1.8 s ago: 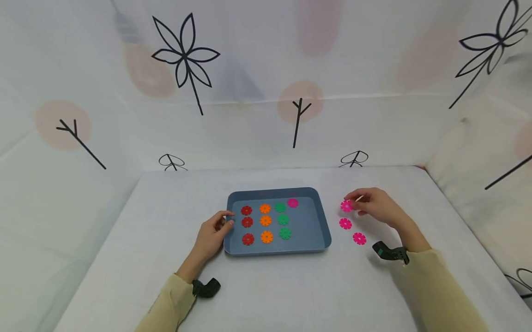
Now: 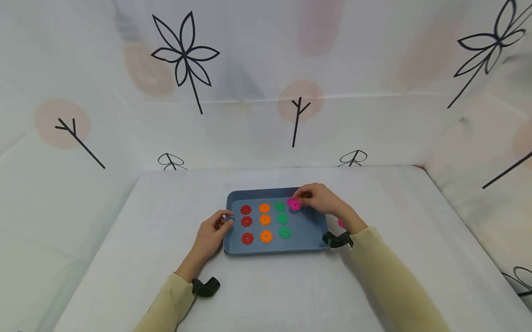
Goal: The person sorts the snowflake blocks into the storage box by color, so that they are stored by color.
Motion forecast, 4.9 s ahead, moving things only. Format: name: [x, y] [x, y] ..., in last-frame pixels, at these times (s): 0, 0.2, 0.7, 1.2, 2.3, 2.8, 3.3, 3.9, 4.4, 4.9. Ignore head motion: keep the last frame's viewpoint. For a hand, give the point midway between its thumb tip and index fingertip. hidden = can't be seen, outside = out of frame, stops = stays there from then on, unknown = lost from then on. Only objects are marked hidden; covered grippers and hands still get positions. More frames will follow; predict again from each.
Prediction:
right hand: [304, 200] [304, 203] [303, 205] [303, 207] [303, 207] [302, 203] [322, 197] [353, 211] [355, 217] [352, 221]

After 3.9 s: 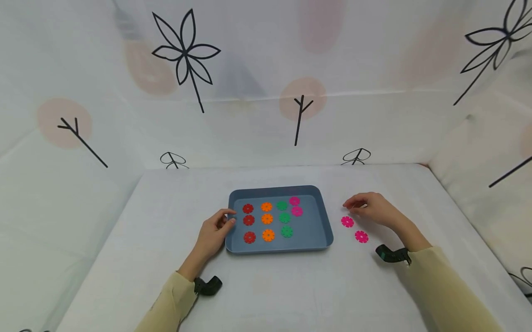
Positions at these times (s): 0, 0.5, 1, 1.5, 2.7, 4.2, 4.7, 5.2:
pink snowflake block: [347, 221] [347, 221] [347, 221] [349, 221] [349, 212] [307, 199] [297, 207] [298, 216]
right hand: [356, 210] [358, 216] [355, 220] [357, 220] [359, 208] [316, 196] [307, 204] [308, 211]

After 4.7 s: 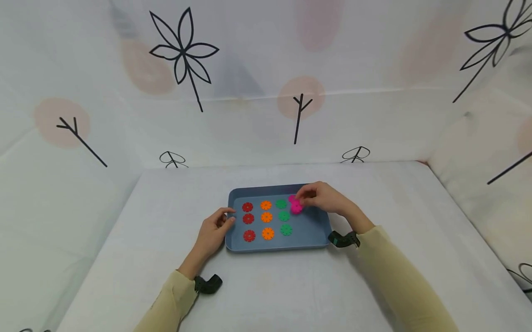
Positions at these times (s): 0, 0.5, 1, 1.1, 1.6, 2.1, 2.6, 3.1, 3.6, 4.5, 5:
pink snowflake block: [297, 206] [297, 214] [299, 216] [299, 216] [300, 219] stops
right hand: [307, 202] [307, 209] [307, 211] [307, 212] [307, 214] [307, 213] [306, 210] [315, 200] [357, 213] [370, 235] [372, 232]

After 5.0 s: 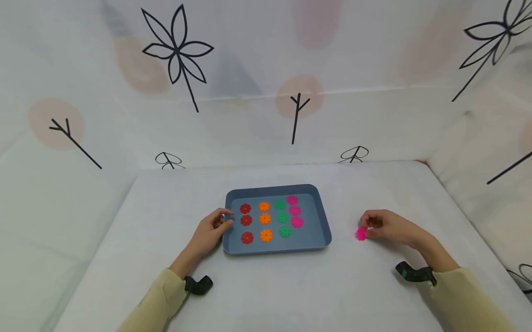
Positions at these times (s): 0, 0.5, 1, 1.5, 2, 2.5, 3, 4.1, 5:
pink snowflake block: [361, 233] [361, 230] [352, 222] [332, 214] [313, 214] [297, 219] [300, 220] [301, 233] [300, 236]
right hand: [372, 233] [374, 227] [362, 217] [342, 211] [321, 210] [305, 214] [308, 217] [308, 228] [307, 229]

